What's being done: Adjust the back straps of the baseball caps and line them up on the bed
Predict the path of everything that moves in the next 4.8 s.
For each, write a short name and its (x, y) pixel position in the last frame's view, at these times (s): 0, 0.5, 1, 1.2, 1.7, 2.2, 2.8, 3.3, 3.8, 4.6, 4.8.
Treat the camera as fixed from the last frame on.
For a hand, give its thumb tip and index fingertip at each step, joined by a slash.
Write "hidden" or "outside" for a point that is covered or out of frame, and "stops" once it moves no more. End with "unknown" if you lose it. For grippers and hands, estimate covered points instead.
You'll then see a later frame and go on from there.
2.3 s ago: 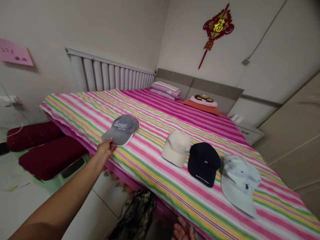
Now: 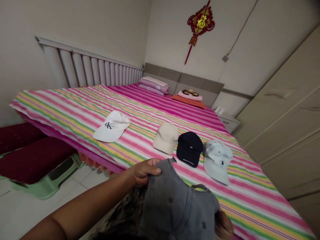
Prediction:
gray baseball cap with white lettering: (178, 208) (176, 213) (171, 216) (168, 216) (164, 217) (161, 218) (160, 219) (160, 220) (160, 219) (158, 220) (158, 221)
left hand: (159, 172)/(169, 171) (167, 170)/(173, 172) (171, 173)/(176, 176) (171, 174)/(173, 174) (174, 174)/(175, 176) (174, 180)/(175, 177) (175, 180)/(175, 177) (175, 178)/(175, 175) (173, 177)/(174, 175) (172, 177)/(173, 176) (172, 178)/(173, 177)
right hand: (213, 208)/(208, 200) (216, 220)/(198, 196) (210, 200)/(197, 208) (205, 195)/(196, 196) (197, 187)/(190, 179) (186, 185)/(182, 187) (180, 181)/(179, 186) (179, 180)/(178, 186) (176, 181)/(175, 185) (177, 179)/(175, 183) (177, 180)/(177, 184)

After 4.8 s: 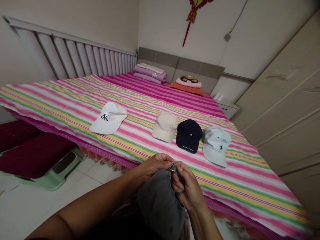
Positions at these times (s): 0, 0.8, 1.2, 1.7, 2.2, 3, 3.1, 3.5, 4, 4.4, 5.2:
gray baseball cap with white lettering: (159, 203) (160, 204) (162, 205) (164, 202) (166, 199) (162, 200) (166, 204) (165, 212) (167, 215) (169, 212) (170, 209)
left hand: (172, 165)/(173, 163) (172, 168)/(169, 162) (175, 166)/(170, 167) (172, 162)/(167, 164) (169, 166)/(164, 162) (174, 163)/(167, 161) (175, 164)/(169, 161) (174, 168)/(170, 168) (177, 175)/(173, 174) (179, 176)/(175, 174) (179, 169)/(177, 173)
right hand: (177, 165)/(177, 169) (171, 170)/(174, 166) (173, 172)/(174, 168) (174, 174)/(176, 169) (175, 176)/(177, 170) (186, 184)/(181, 190) (192, 187)/(186, 191) (190, 207)/(176, 195) (195, 176)/(185, 188) (179, 182)/(181, 180) (183, 178)/(184, 180)

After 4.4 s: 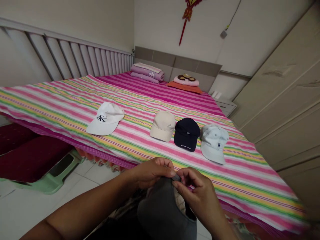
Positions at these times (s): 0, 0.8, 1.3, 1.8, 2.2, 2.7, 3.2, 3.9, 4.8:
gray baseball cap with white lettering: (165, 212) (166, 209) (164, 215) (164, 217) (164, 216) (164, 216) (164, 217) stops
left hand: (175, 175)/(171, 174) (175, 168)/(173, 173) (174, 182)/(176, 178) (175, 183)/(173, 181) (176, 181)/(173, 180) (176, 180)/(173, 179) (176, 183)/(173, 184) (177, 183)/(174, 186) (176, 184)/(176, 183)
right hand: (175, 181)/(177, 179) (179, 177)/(181, 179) (184, 172)/(186, 173) (182, 176)/(185, 183) (180, 179)/(185, 183) (179, 178)/(186, 183) (180, 184)/(186, 185) (180, 182)/(184, 184) (177, 189)/(177, 178)

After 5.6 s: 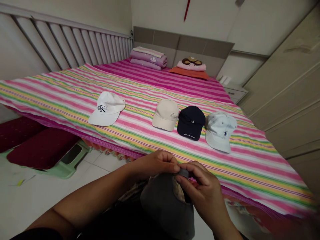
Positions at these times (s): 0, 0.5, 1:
left hand: (180, 168)/(176, 172) (172, 156)/(171, 164) (175, 163)/(172, 166)
right hand: (178, 175)/(178, 168) (178, 176)/(178, 171) (189, 164)/(184, 176)

